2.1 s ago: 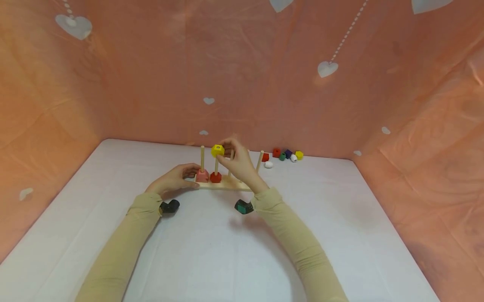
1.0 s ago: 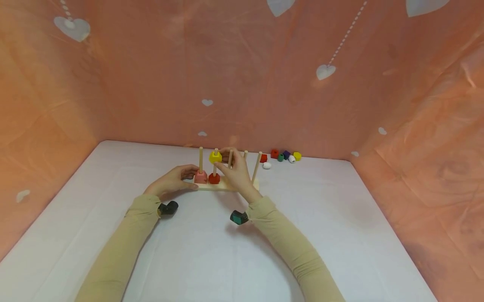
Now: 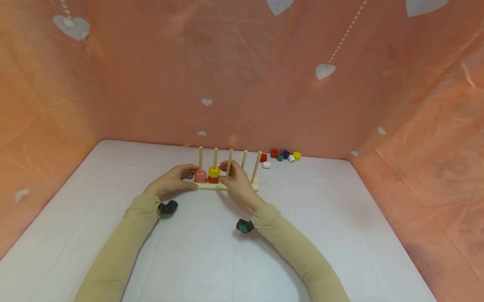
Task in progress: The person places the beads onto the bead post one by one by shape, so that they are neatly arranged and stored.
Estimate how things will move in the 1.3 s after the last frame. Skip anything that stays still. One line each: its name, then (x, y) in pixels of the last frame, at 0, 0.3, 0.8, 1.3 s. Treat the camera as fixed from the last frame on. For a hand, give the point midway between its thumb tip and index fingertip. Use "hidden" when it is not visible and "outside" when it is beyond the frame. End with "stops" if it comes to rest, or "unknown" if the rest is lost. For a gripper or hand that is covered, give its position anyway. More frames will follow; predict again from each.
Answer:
right hand: (217, 172) (223, 172) (263, 171) (302, 159)

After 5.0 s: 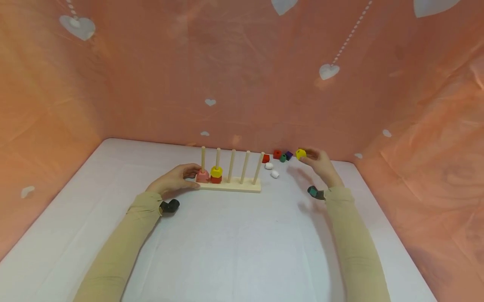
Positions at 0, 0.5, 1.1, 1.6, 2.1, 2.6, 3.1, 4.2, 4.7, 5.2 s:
yellow hexagonal bead: (301, 154) (292, 144) (267, 131) (235, 134) (224, 141) (220, 144) (218, 147) (217, 157) (218, 164) (217, 166)
right hand: (297, 153) (288, 145) (263, 131) (232, 135) (219, 141) (216, 144) (214, 146) (215, 157) (216, 163) (218, 165)

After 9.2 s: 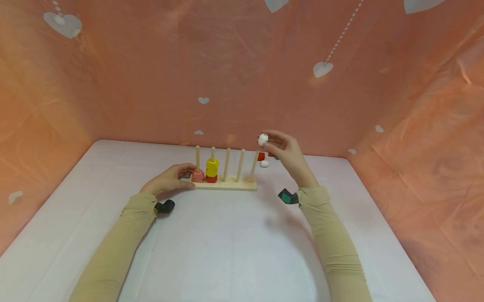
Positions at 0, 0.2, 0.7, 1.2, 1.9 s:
white oval bead: (262, 139) (251, 137) (232, 140) (228, 145) (228, 151)
right hand: (259, 138) (248, 137) (227, 141) (224, 145) (223, 150)

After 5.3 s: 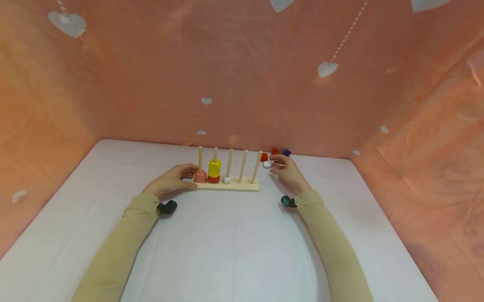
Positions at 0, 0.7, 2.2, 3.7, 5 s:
white oval bead: (267, 164) (267, 169) (273, 139) (231, 153) (229, 173)
right hand: (267, 165) (261, 169) (268, 139) (226, 152) (226, 173)

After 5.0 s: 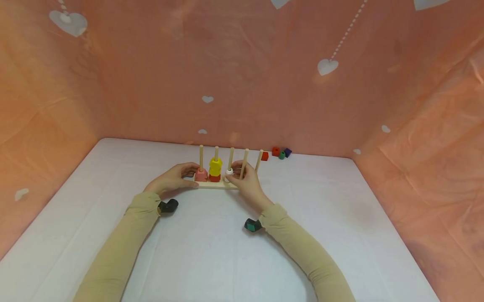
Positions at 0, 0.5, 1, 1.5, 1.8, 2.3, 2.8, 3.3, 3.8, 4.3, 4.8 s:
green bead: (282, 155) (282, 155) (282, 155) (282, 155) (282, 155) (282, 155) (282, 155) (279, 159) (279, 160) (282, 159) (279, 143)
right hand: (226, 171) (239, 175) (264, 178) (289, 165) (286, 163) (282, 157) (279, 155) (275, 159) (275, 160) (278, 159) (275, 144)

